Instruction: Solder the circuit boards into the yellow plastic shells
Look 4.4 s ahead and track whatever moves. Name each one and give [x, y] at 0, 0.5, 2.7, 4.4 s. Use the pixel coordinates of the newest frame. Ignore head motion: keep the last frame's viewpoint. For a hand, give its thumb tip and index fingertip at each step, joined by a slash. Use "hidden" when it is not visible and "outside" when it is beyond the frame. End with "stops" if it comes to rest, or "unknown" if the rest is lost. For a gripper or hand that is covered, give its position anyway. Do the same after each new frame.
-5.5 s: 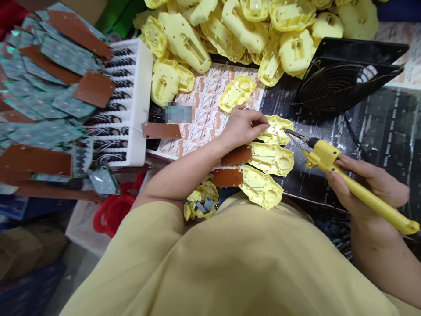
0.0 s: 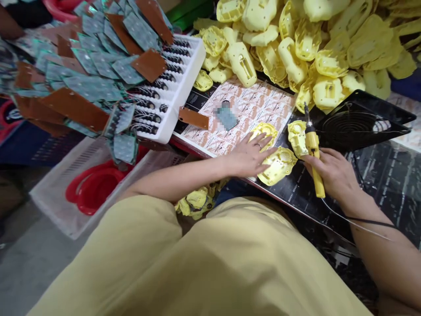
yellow soldering iron: [313, 149] [329, 168] [330, 213] [335, 204]
yellow plastic shell: [298, 139] [298, 178] [288, 169] [288, 170]
yellow plastic shell: [278, 166] [286, 144] stops
yellow plastic shell: [264, 134] [284, 121] [279, 120] [279, 120]
circuit board: [227, 117] [227, 117] [241, 159] [242, 159]
left hand: [268, 165]/[277, 148] [277, 132]/[287, 128] [276, 162]/[274, 166] [275, 163]/[274, 166]
right hand: [306, 164]/[299, 159] [301, 187]/[303, 181] [324, 225]/[347, 213] [324, 213]/[349, 203]

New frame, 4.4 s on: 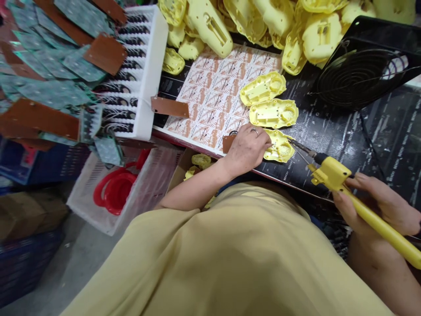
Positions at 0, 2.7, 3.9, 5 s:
yellow soldering iron: [333, 176] [313, 107] [287, 87] [319, 78]
yellow plastic shell: [278, 146] [269, 149] stops
yellow plastic shell: [273, 113] [273, 113] [256, 117] [271, 113]
circuit board: [170, 107] [170, 107] [49, 36] [220, 124]
left hand: [265, 141]/[266, 145] [218, 102]/[219, 110] [42, 44]/[67, 63] [261, 90]/[259, 95]
right hand: [322, 186]/[348, 172] [299, 131]/[293, 125] [264, 129]/[270, 117] [288, 119]/[288, 110]

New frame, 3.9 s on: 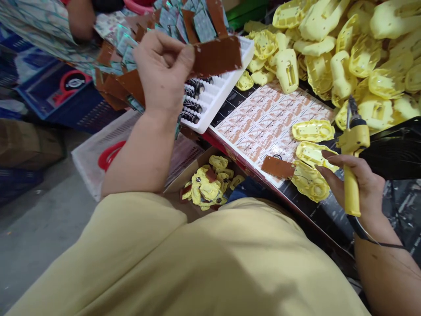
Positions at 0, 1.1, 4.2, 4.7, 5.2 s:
yellow soldering iron: [353, 145] [373, 146] [359, 199] [366, 205] [373, 211]
yellow plastic shell: [316, 155] [321, 155] [320, 168] stops
circuit board: [214, 55] [277, 147] hidden hidden hidden
left hand: [212, 60]/[198, 67] [325, 137]/[319, 138] [306, 159]/[308, 162] stops
right hand: [315, 167]/[325, 159] [333, 165]/[335, 158] [355, 208]/[364, 215] unknown

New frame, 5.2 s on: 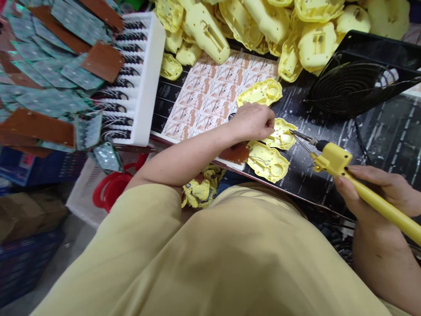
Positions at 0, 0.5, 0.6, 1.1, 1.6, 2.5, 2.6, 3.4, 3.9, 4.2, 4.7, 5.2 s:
yellow soldering iron: [335, 161] [316, 164] [314, 163] [314, 164] [338, 161] [353, 172] [363, 178] [388, 164] [376, 160] [346, 153] [313, 145] [327, 153]
yellow plastic shell: [260, 93] [260, 93] [260, 93] [260, 93] [260, 93] [260, 93] [260, 93] [260, 93] [260, 93] [288, 154] [285, 154] [294, 160]
yellow plastic shell: hidden hidden hidden hidden hidden hidden hidden [316, 53] [275, 74] [247, 101] [248, 111] hidden
yellow plastic shell: hidden hidden hidden hidden hidden hidden hidden hidden hidden hidden [225, 76] [206, 80]
right hand: [326, 171]/[340, 172] [313, 175]/[322, 177] [311, 175]/[321, 178] [313, 173]/[322, 180] [329, 174]/[357, 162] [349, 185]/[381, 179] [358, 200]/[396, 186] [342, 172]/[351, 169] [334, 169]/[340, 169] [308, 167]/[310, 163] [290, 163]/[290, 159] [292, 174]/[300, 164]

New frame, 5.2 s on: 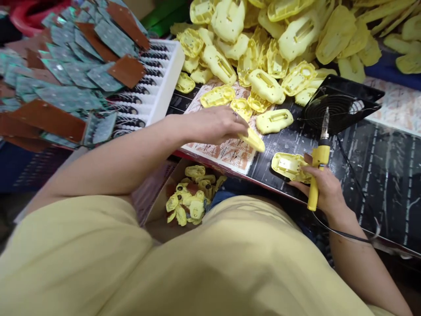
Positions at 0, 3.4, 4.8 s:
yellow soldering iron: [319, 160] [330, 158] [316, 143]
yellow plastic shell: [291, 167] [275, 175] [275, 175]
circuit board: [126, 71] [147, 66] [281, 165]
right hand: [290, 180]/[297, 169] [306, 171]/[312, 156] [279, 171]/[284, 164]

